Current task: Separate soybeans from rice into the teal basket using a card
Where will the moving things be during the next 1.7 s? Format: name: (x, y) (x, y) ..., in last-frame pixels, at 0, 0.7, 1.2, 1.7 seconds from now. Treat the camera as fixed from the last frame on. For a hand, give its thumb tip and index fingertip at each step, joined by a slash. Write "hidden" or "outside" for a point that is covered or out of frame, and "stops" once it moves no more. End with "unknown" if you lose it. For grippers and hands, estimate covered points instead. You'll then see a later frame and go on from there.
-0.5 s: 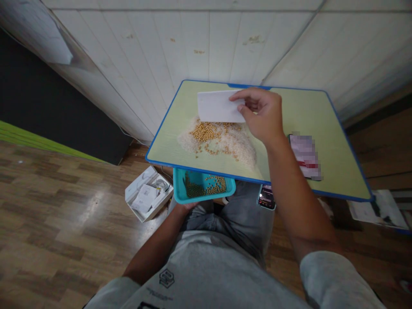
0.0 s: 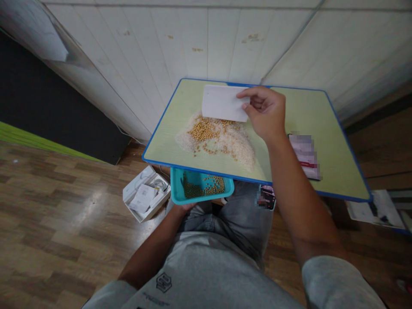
white card: (225, 103) (220, 106) (219, 115) (224, 109)
right hand: (235, 104)/(238, 98) (232, 111)/(231, 102) (234, 114)/(225, 112) (237, 107)/(233, 107)

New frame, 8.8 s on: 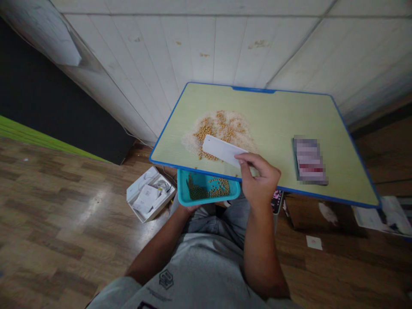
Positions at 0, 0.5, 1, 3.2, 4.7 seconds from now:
white card: (225, 151) (223, 152) (220, 153) (205, 158) (193, 160)
right hand: (243, 160)/(234, 158) (242, 161)/(234, 159) (239, 161)/(231, 160) (228, 165)/(213, 166) (217, 165)/(201, 167)

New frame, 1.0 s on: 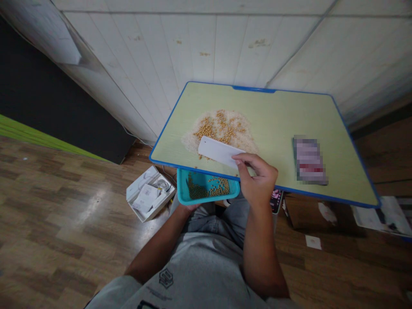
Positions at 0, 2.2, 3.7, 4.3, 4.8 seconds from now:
white card: (221, 152) (206, 157) (193, 159) (196, 162) (197, 162)
right hand: (240, 160)/(232, 159) (228, 164)/(214, 165) (217, 164)/(202, 166) (223, 168)/(206, 170) (223, 169)/(206, 170)

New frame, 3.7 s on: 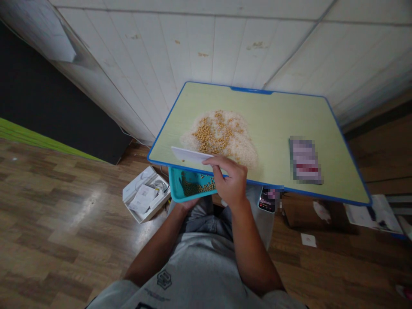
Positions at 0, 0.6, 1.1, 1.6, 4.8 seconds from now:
white card: (193, 159) (196, 162) (197, 162) (199, 162) (223, 150)
right hand: (217, 164)/(202, 166) (222, 168)/(206, 170) (222, 169)/(206, 170) (223, 168)/(208, 170) (241, 160)/(233, 157)

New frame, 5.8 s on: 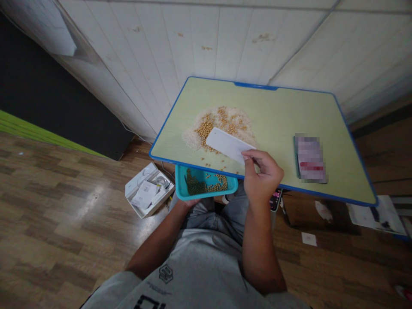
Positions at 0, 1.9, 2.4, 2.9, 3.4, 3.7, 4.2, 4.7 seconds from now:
white card: (229, 146) (207, 162) (207, 161) (210, 160) (229, 151) (228, 153) (226, 157) (227, 152)
right hand: (248, 156)/(241, 156) (229, 165)/(218, 167) (230, 165)/(219, 167) (232, 164)/(222, 167) (248, 158)/(242, 158) (247, 159)/(242, 159) stops

